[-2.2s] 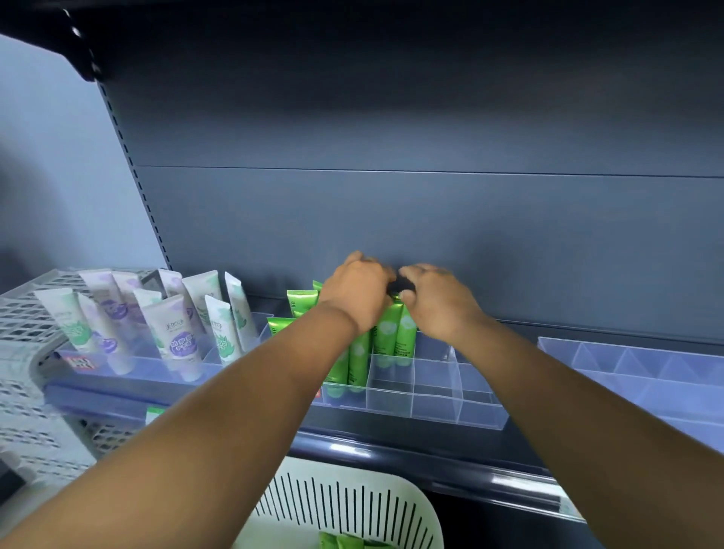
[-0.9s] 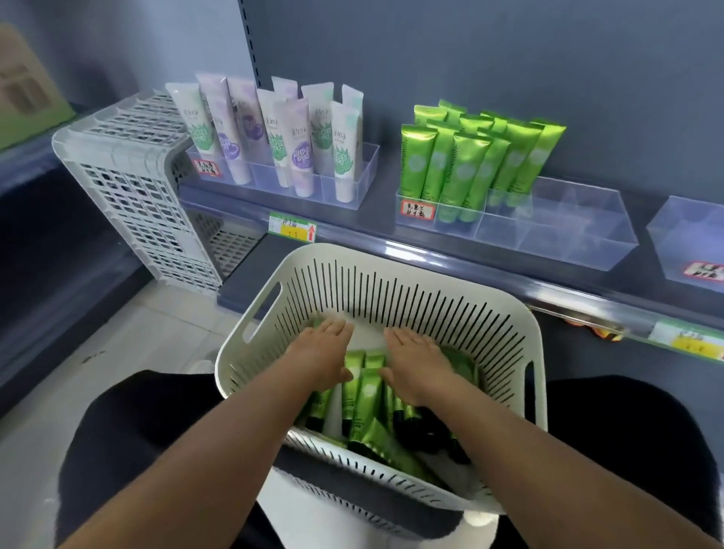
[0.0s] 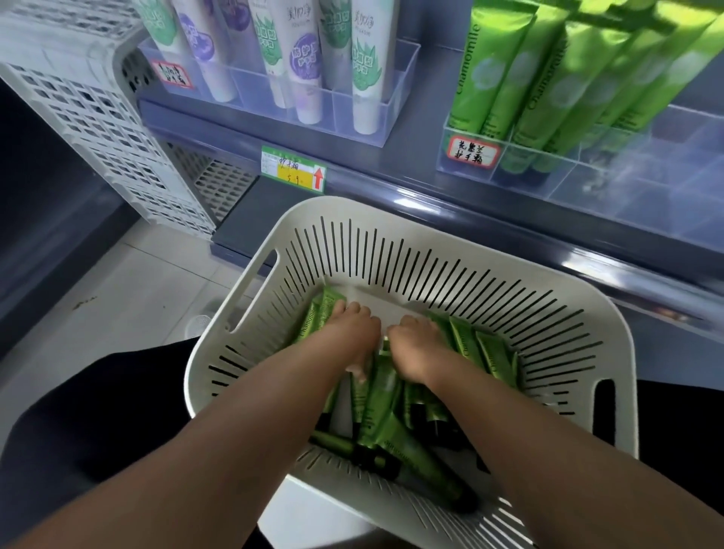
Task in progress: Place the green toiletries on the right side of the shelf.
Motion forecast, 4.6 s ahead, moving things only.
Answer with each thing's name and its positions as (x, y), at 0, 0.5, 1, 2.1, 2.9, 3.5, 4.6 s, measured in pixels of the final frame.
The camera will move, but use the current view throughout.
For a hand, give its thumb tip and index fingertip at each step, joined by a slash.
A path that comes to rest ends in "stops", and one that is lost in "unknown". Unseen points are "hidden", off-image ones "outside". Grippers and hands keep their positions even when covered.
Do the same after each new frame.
green tube with black cap: hidden (367, 372) (389, 329) (655, 115) (645, 123) (637, 128) (637, 128)
green tube with black cap: (379, 402) (382, 402) (445, 339) outside (698, 119) (675, 129) (675, 129)
green tube with black cap: hidden hidden hidden hidden hidden (363, 402) (350, 340)
left hand: (367, 377)/(372, 323) (364, 356)/(374, 340) (396, 292)/(405, 300) outside (633, 114)/outside (389, 321)/(387, 241) (346, 367)/(361, 285)
right hand: (401, 348)/(390, 334) (404, 339)/(398, 345) (472, 304)/(478, 320) outside (655, 136)/outside (413, 320)/(434, 251) (354, 380)/(367, 321)

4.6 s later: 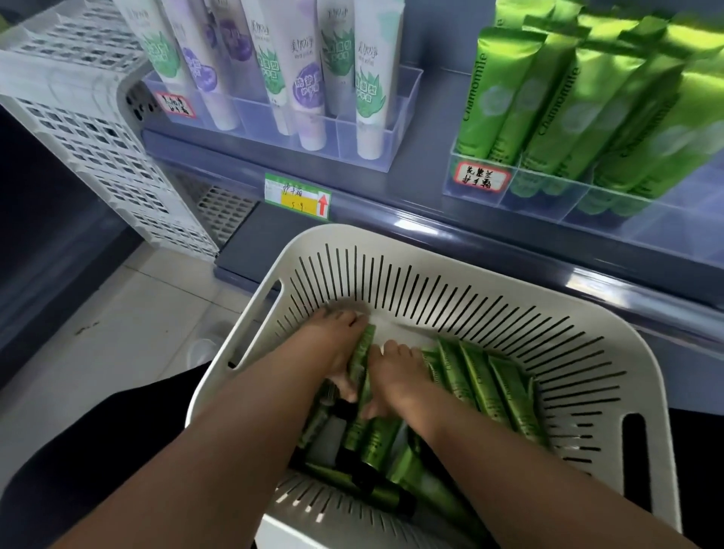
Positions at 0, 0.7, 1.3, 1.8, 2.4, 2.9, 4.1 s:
green tube with black cap: (358, 368) (356, 391) outside outside outside outside outside
green tube with black cap: (378, 444) (384, 399) outside outside outside outside outside
left hand: (354, 397)/(367, 309) (363, 340)/(365, 340) outside outside outside outside (373, 356)/(368, 281)
right hand: (362, 410)/(374, 347) (392, 352)/(389, 359) outside outside outside outside (381, 348)/(401, 285)

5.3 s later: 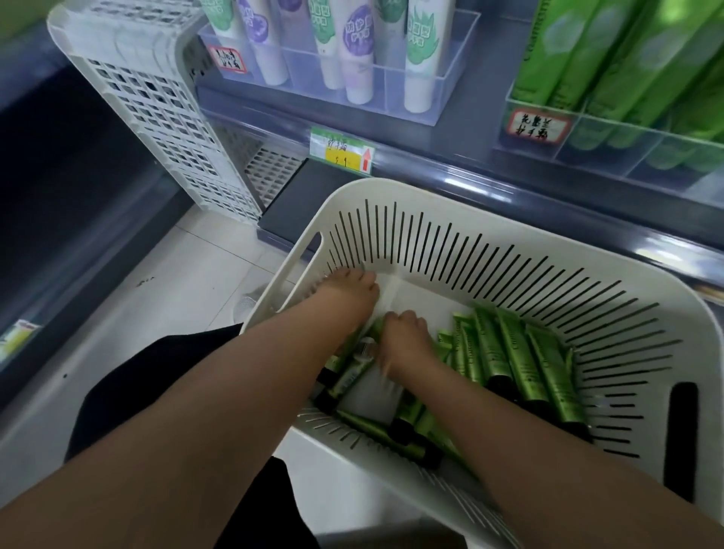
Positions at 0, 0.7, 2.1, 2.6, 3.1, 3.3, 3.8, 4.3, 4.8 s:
green tube with black cap: (338, 357) (422, 320) outside outside outside outside stops
green tube with barcode sticker: (353, 369) (466, 326) outside outside outside outside stops
green tube with black cap: hidden (344, 340) (344, 340) (344, 340) (344, 340) (344, 340) (344, 340) (340, 350) (336, 361)
green tube with black cap: (430, 399) (430, 399) (430, 399) (430, 399) (430, 399) (430, 399) (430, 399) (430, 399) (413, 404)
left hand: (343, 328)/(372, 278) (433, 261)/(437, 262) outside outside outside (717, 122)/outside (425, 286)/(420, 194) (383, 337)/(397, 267) (339, 349)/(380, 294)
right hand: (380, 349)/(388, 323) (491, 273)/(508, 295) outside outside outside outside (446, 282)/(474, 203) (410, 328)/(428, 277) (398, 359)/(419, 310)

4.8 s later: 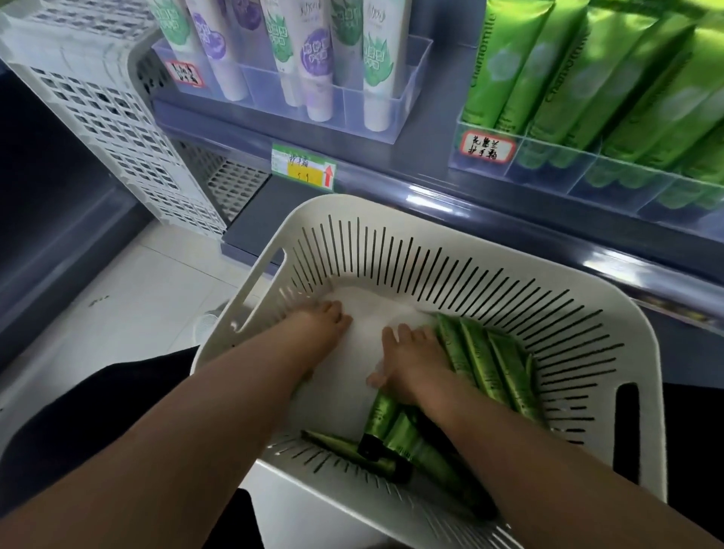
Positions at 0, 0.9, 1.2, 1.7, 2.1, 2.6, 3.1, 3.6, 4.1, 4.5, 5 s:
green tube with black cap: (303, 379) (301, 377) (300, 377) (347, 333) (571, 287) outside outside outside outside stops
green tube with black cap: (381, 419) (376, 421) (374, 417) (397, 362) (646, 312) outside outside outside outside stops
left hand: (306, 366)/(348, 308) (316, 328)/(335, 320) (324, 329)/(338, 317) (343, 292)/(364, 293) (590, 198)/(599, 190) unknown
right hand: (366, 374)/(386, 323) (375, 361)/(389, 350) (368, 359)/(381, 364) (401, 295)/(392, 299) (697, 187)/(653, 202) unknown

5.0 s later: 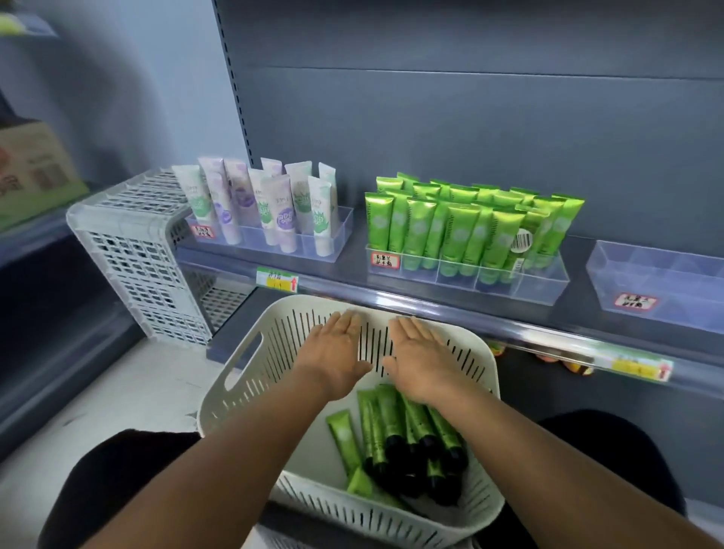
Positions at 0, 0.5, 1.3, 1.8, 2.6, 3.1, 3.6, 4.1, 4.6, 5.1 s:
green tube with black cap: (345, 441) (345, 441) (348, 459) (341, 438) (458, 337) (598, 231) (554, 252) (544, 256) stops
green tube with black cap: hidden hidden (373, 457) (382, 438) (469, 325) (601, 223) (567, 250) stops
left hand: (373, 357)/(358, 305) (363, 422)/(353, 365) (345, 443)/(334, 396) (339, 416)/(332, 404) (442, 295)/(447, 290) (584, 186)/(591, 184) (556, 208)/(557, 206) (557, 211)/(560, 184) (443, 305)/(420, 241) (374, 397)/(346, 337)
right hand: (381, 351)/(392, 311) (371, 405)/(378, 371) (354, 426)/(348, 383) (347, 400)/(350, 380) (487, 280)/(484, 288) (649, 172)/(628, 178) (594, 209)/(594, 222) (579, 207)/(570, 191) (459, 297)/(463, 245) (378, 389)/(374, 340)

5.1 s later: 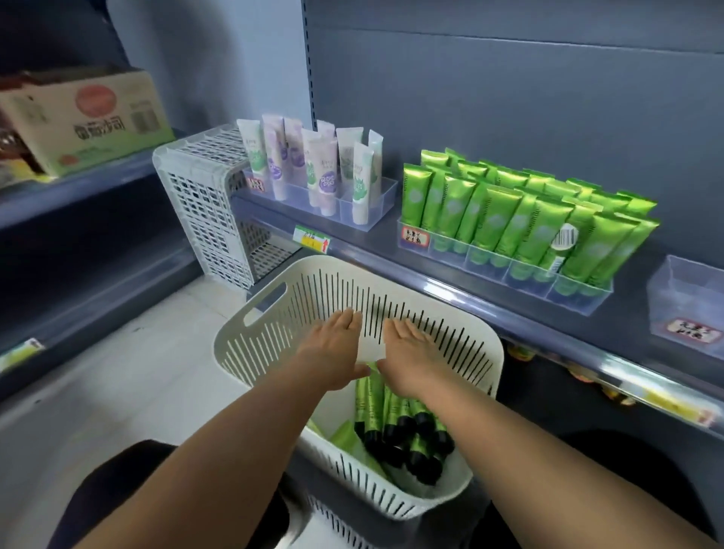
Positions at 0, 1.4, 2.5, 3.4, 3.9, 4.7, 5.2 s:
green tube with black cap: (362, 404) (365, 392) (705, 274) (709, 254) (697, 255) (711, 235) (711, 235)
green tube with black cap: (374, 408) (387, 410) outside outside outside outside outside
left hand: (372, 363)/(360, 302) (368, 356)/(368, 356) (715, 198)/(711, 207) outside (717, 207)/(723, 210) (656, 233)/(661, 168) (428, 314)/(422, 255)
right hand: (379, 357)/(387, 311) (391, 365)/(391, 370) outside outside outside (670, 232)/(707, 177) (440, 313)/(460, 263)

